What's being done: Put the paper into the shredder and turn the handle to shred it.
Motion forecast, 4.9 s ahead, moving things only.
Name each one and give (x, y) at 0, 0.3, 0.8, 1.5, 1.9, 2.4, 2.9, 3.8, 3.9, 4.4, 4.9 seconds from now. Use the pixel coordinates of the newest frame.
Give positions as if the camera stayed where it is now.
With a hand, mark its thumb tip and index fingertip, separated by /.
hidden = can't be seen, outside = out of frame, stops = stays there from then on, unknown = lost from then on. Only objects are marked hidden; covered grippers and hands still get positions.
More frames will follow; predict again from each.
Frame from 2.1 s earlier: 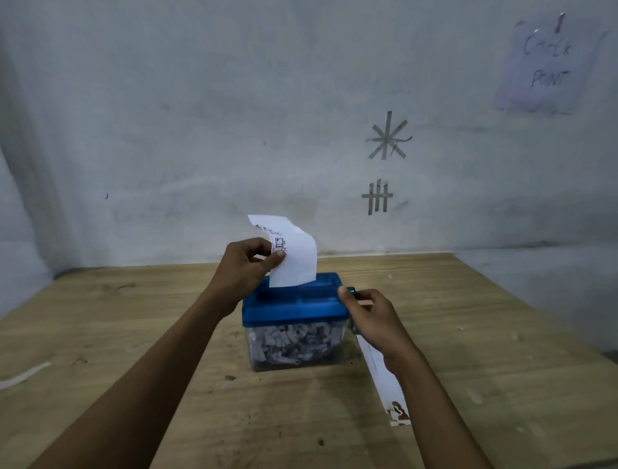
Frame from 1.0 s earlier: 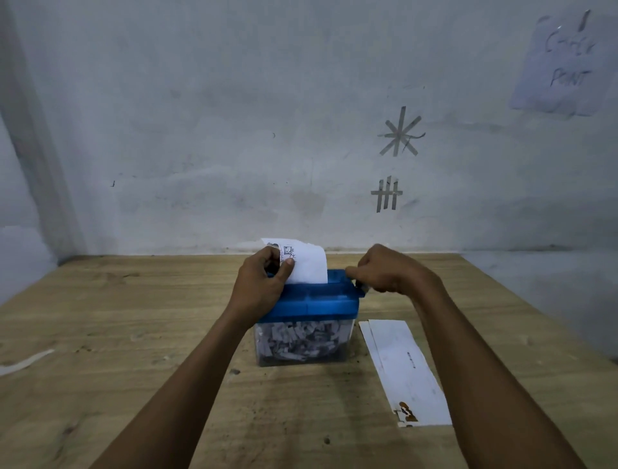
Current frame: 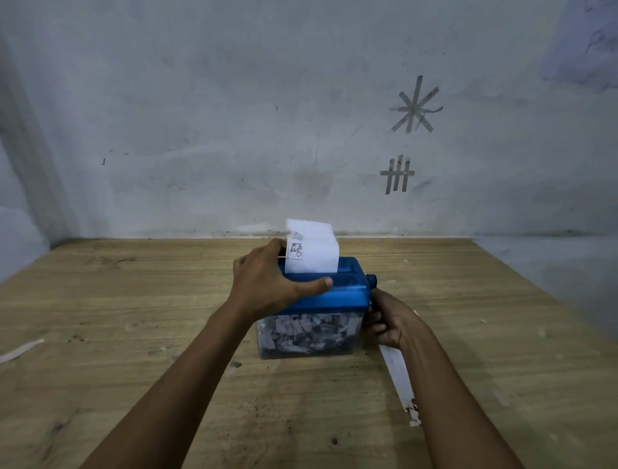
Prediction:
white paper strip with black drawings: (312, 248) (329, 279) stops
blue-lidded hand-crank paper shredder: (312, 308) (312, 313) (315, 313) (313, 314) (314, 313) (319, 315) (315, 314) (318, 314) (317, 315) (319, 315) (323, 317)
left hand: (329, 279)/(295, 259) (334, 285)/(295, 262) (336, 289)/(299, 260) (336, 286)/(302, 262) (336, 284)/(310, 256) (338, 293)/(309, 267) (337, 295)/(295, 284) (338, 297)/(312, 270) (338, 299)/(311, 271) (340, 302)/(318, 259) (341, 307)/(323, 260)
right hand: (362, 294)/(357, 301) (379, 312)/(370, 331) (389, 224)/(377, 258) (366, 289)/(352, 296) (403, 270)/(395, 311) (376, 225)/(374, 243) (375, 291)/(361, 308) (377, 236)/(369, 252) (372, 243)/(365, 258) (380, 294)/(369, 308) (408, 227)/(403, 262)

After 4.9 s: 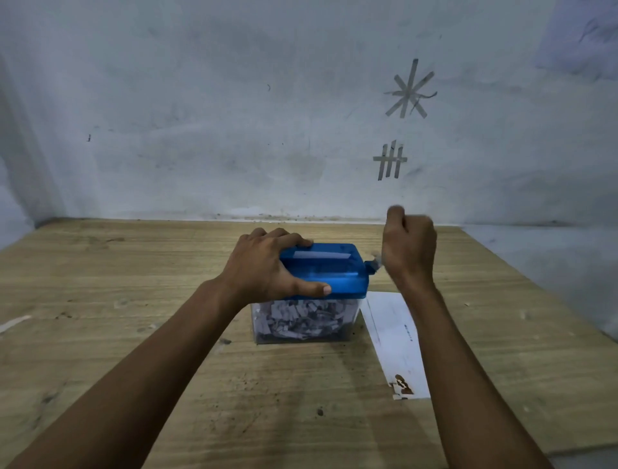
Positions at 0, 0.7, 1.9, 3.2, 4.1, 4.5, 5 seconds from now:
white paper strip with brown corner mark: (397, 343) (397, 343) (397, 343) (404, 334) (441, 299) (433, 240) (327, 223)
left hand: (327, 285)/(310, 241) (327, 280)/(306, 239) (326, 280)/(307, 241) (346, 290)/(332, 247) (410, 313)/(394, 286) (386, 260)/(386, 260) (303, 218)/(303, 217)
right hand: (395, 208)/(388, 242) (353, 266)/(346, 271) (361, 263)/(362, 269) (414, 337)/(422, 333) (441, 297)/(443, 297) (459, 246)/(431, 257) (362, 266)/(358, 272)

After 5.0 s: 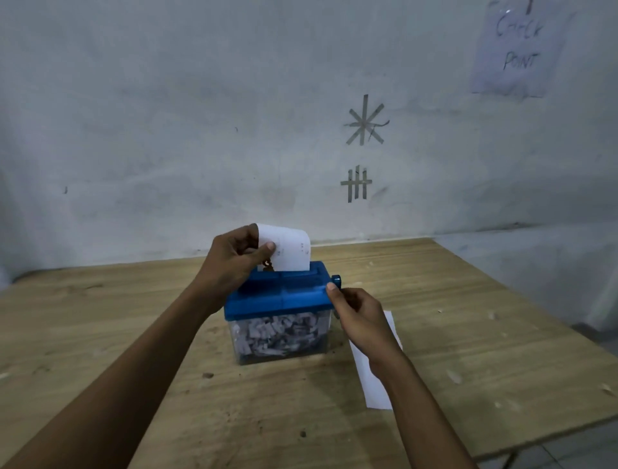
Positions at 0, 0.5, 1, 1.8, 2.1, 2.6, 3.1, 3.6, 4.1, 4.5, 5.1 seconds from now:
white paper strip with brown corner mark: (287, 249) (278, 258) (272, 257) (274, 257) (273, 253) (274, 251) (288, 252) stops
left hand: (272, 246)/(272, 244) (267, 256)/(266, 255) (265, 256)/(266, 251) (273, 261)/(266, 256) (273, 262)/(268, 253) (278, 264)/(267, 256) (304, 283)/(265, 267) (305, 289)/(271, 267) (303, 291)/(274, 264) (303, 287)/(274, 259) (302, 291)/(277, 265)
right hand: (329, 284)/(330, 290) (325, 274)/(331, 302) (321, 274)/(338, 273) (336, 263)/(339, 287) (332, 228)/(335, 263) (330, 245)/(332, 254) (326, 278)/(322, 287) (363, 252)/(358, 285) (326, 265)/(325, 273) (343, 290)/(334, 305) (349, 249)/(344, 264)

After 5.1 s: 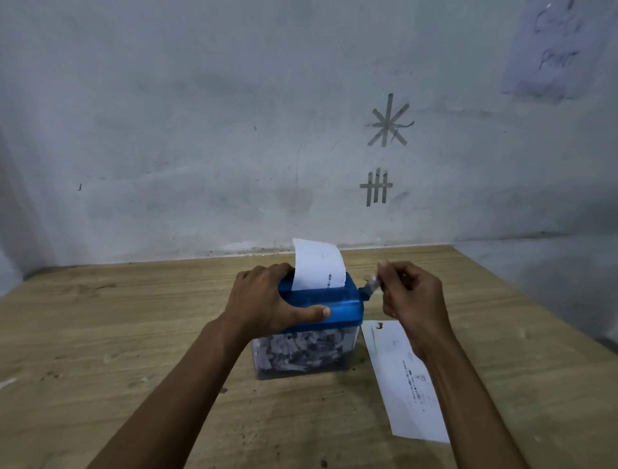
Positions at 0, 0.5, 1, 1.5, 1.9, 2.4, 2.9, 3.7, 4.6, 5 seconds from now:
left hand: (328, 307)/(299, 274) (330, 307)/(304, 274) (332, 306)/(305, 277) (327, 310)/(312, 278) (330, 309)/(313, 272) (337, 311)/(310, 275) (335, 313)/(315, 272) (337, 311)/(318, 263) (340, 318)/(324, 270) (340, 312)/(318, 264)
right hand: (380, 263)/(373, 278) (347, 268)/(353, 277) (377, 308)/(374, 334) (374, 264)/(367, 274) (358, 293)/(351, 301) (375, 315)/(373, 340) (378, 262)/(371, 279) (370, 313)/(363, 330) (367, 263)/(370, 288) (374, 316)/(374, 342)

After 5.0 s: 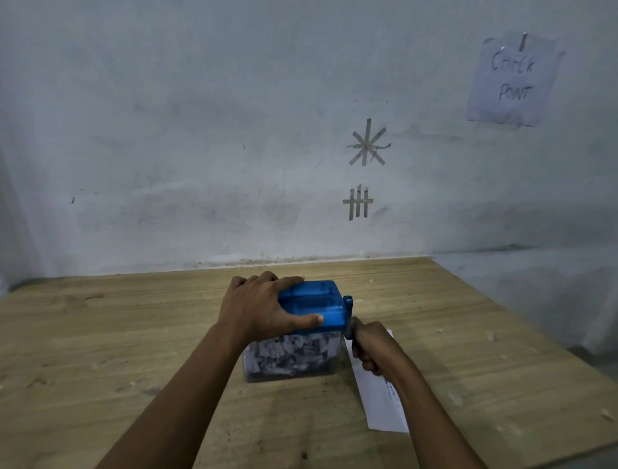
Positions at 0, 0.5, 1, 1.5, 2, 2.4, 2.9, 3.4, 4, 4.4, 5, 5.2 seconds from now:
white paper strip with lines of text: (380, 394) (382, 377) (389, 370) (401, 342) (384, 285) (320, 244) (282, 262) (287, 263) (285, 278) (281, 277) stops
left hand: (318, 314)/(301, 272) (316, 313)/(300, 270) (319, 316)/(303, 274) (325, 318)/(306, 280) (370, 290)/(369, 283) (307, 252)/(306, 240) (273, 261)/(274, 250) (276, 265)/(277, 254) (277, 270)/(275, 262) (284, 283)/(275, 264) (286, 284)/(275, 266) (297, 291)/(278, 270)
right hand: (353, 321)/(353, 345) (368, 367)/(409, 370) (401, 363)/(403, 365) (416, 329)/(430, 321) (400, 264)/(416, 268) (368, 291)/(369, 303) (339, 304)/(341, 308) (339, 304)/(341, 313) (333, 302)/(347, 300) (348, 318)/(347, 302) (336, 282)/(344, 310) (336, 285)/(339, 314)

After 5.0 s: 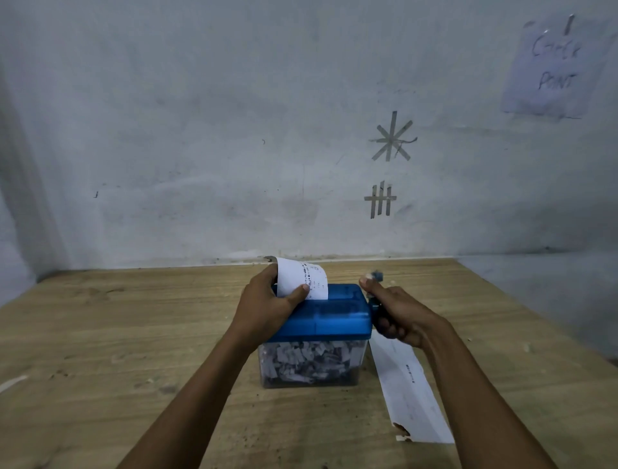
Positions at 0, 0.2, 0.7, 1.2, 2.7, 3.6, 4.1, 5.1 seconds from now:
left hand: (307, 284)/(295, 265) (319, 292)/(298, 269) (335, 311)/(302, 275) (333, 309)/(296, 273) (336, 311)/(301, 275) (336, 310)/(295, 275) (332, 315)/(300, 294) (336, 328)/(315, 288)
right hand: (359, 283)/(367, 313) (358, 286)/(361, 317) (372, 300)/(363, 300) (390, 307)/(384, 302) (389, 268)/(380, 287) (387, 335)/(383, 359) (377, 256)/(376, 287) (409, 266)/(396, 305)

